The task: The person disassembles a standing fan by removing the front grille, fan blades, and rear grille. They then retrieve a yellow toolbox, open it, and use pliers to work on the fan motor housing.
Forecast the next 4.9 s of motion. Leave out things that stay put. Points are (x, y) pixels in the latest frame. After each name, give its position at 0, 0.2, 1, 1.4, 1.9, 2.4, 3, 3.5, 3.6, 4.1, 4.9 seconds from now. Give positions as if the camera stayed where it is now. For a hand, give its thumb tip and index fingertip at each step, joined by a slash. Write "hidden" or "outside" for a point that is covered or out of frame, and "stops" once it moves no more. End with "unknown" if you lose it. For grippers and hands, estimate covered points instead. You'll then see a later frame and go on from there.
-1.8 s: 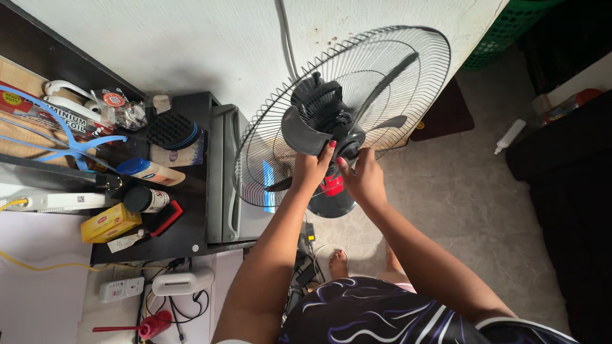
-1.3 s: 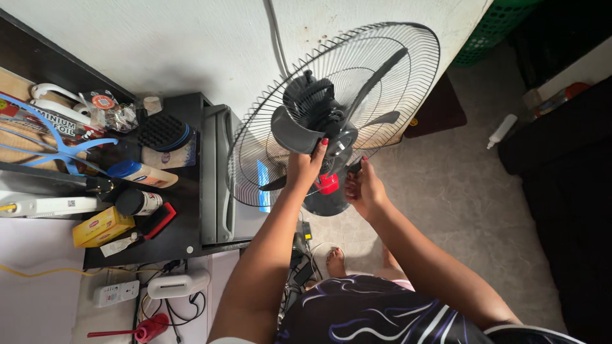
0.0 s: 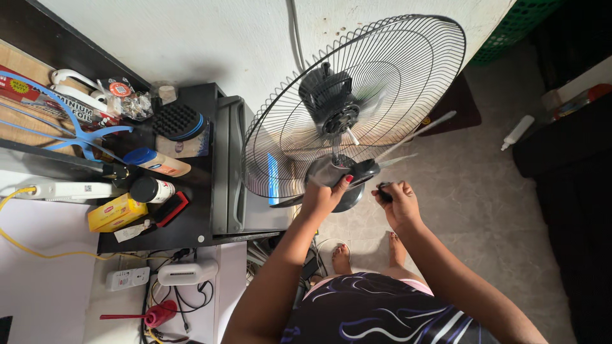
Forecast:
black five-blade fan propeller: (362, 171) (369, 181) (456, 213) (534, 262) outside outside outside outside outside outside outside
black domed blade cap: (384, 191) (379, 201) hidden hidden hidden hidden outside outside outside outside outside
left hand: (350, 177)/(345, 173) (360, 191)/(356, 180) (441, 230)/(460, 223) (513, 247)/(510, 227) outside outside outside outside outside outside outside
right hand: (387, 184)/(389, 186) (382, 195)/(384, 189) (462, 234)/(445, 234) (546, 295)/(530, 289) outside outside outside outside outside outside outside

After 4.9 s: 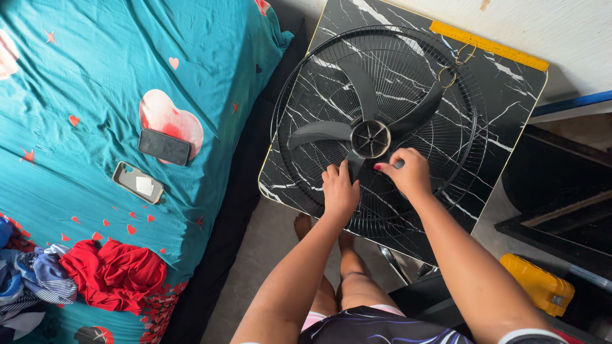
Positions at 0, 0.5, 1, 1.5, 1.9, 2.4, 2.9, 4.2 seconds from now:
black domed blade cap: (398, 163) (379, 138) (374, 140) (371, 140) (371, 140) hidden hidden hidden
left hand: (358, 183)/(344, 161) (356, 198)/(344, 173) (351, 198)/(341, 174) (316, 187)/(326, 176) (233, 255)/(270, 228) outside outside outside
right hand: (378, 167)/(397, 164) (371, 148)/(382, 130) (368, 152)/(381, 126) (423, 158)/(386, 157) (365, 191)/(314, 203) outside outside outside

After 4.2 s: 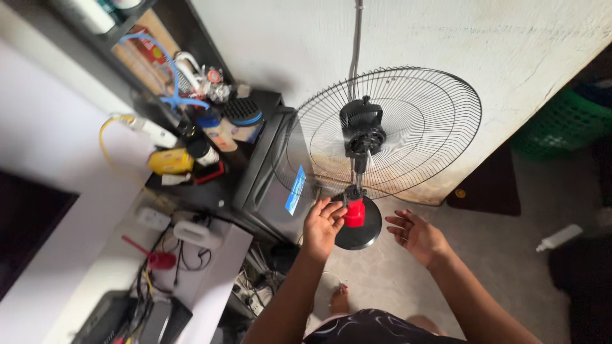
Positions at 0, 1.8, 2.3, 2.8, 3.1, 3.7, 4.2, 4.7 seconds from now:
left hand: (319, 200)/(328, 197) (278, 160)/(274, 148) (281, 156)/(283, 142) stops
right hand: (410, 209)/(398, 212) (406, 164)/(400, 169) (363, 150)/(368, 156) (360, 152)/(375, 146) (369, 156)/(368, 143) (370, 146)/(368, 153) (374, 156)/(383, 153) (366, 160)/(373, 147)

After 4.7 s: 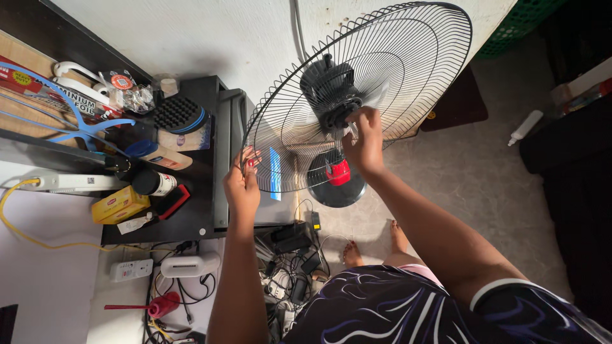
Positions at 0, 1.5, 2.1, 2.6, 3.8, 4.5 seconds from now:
black plastic lock nut: (348, 116) (348, 118) (349, 118) (350, 119) (355, 117) (363, 136)
right hand: (350, 133)/(354, 117) (337, 132)/(355, 119) (339, 132)/(353, 117) (341, 126)/(357, 115) (350, 113)/(367, 114) (355, 142)/(369, 128)

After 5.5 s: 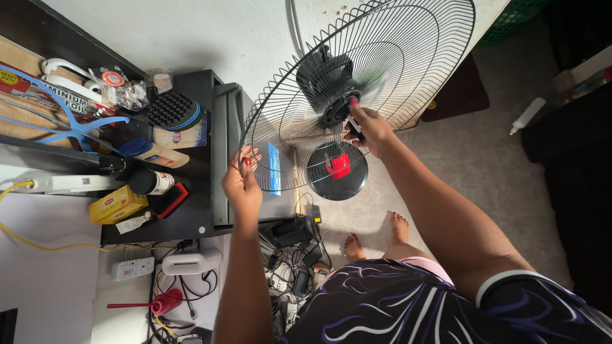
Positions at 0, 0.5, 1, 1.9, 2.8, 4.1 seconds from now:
black wire rear fan grille: (353, 97) (353, 98) (353, 100) (352, 96) (345, 100) (534, 176)
black plastic lock nut: (355, 131) (361, 130) (368, 129) (445, 100) (461, 95) outside
black plastic retaining ring nut: (345, 107) (349, 108) (360, 120) (453, 87) (474, 81) outside
left hand: (246, 163)/(247, 148) (248, 165)/(247, 151) (247, 166)/(245, 149) (246, 163)/(246, 151) (236, 168)/(239, 156) (412, 133)/(416, 122)
right hand: (352, 106)/(348, 117) (330, 123)/(359, 106) (345, 132)/(373, 107) (471, 72)/(449, 84) (478, 76)/(466, 79) outside

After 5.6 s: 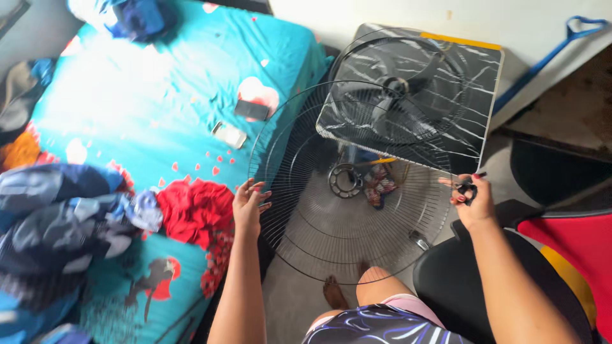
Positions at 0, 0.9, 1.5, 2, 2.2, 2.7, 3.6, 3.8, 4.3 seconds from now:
black wire rear fan grille: (348, 181) (403, 91) (400, 96) (399, 83) stops
black plastic lock nut: (466, 193) (500, 83) hidden hidden hidden hidden (424, 84) (417, 83) (415, 79)
black plastic retaining ring nut: (471, 180) (503, 69) (483, 73) (458, 68) (423, 78) (409, 90) stops
left hand: (257, 189)/(252, 179) (338, 90)/(327, 80) (332, 94)/(326, 84) (333, 91)/(326, 84) (333, 96)/(327, 89) (333, 105)/(329, 98) stops
right hand: (475, 175)/(463, 179) (506, 66)/(499, 73) (477, 73)/(482, 78) (446, 74)/(464, 61) (414, 86)/(431, 70) (404, 100)/(416, 82) (413, 90)/(424, 74) (409, 88)/(419, 73) (422, 82)/(429, 74)

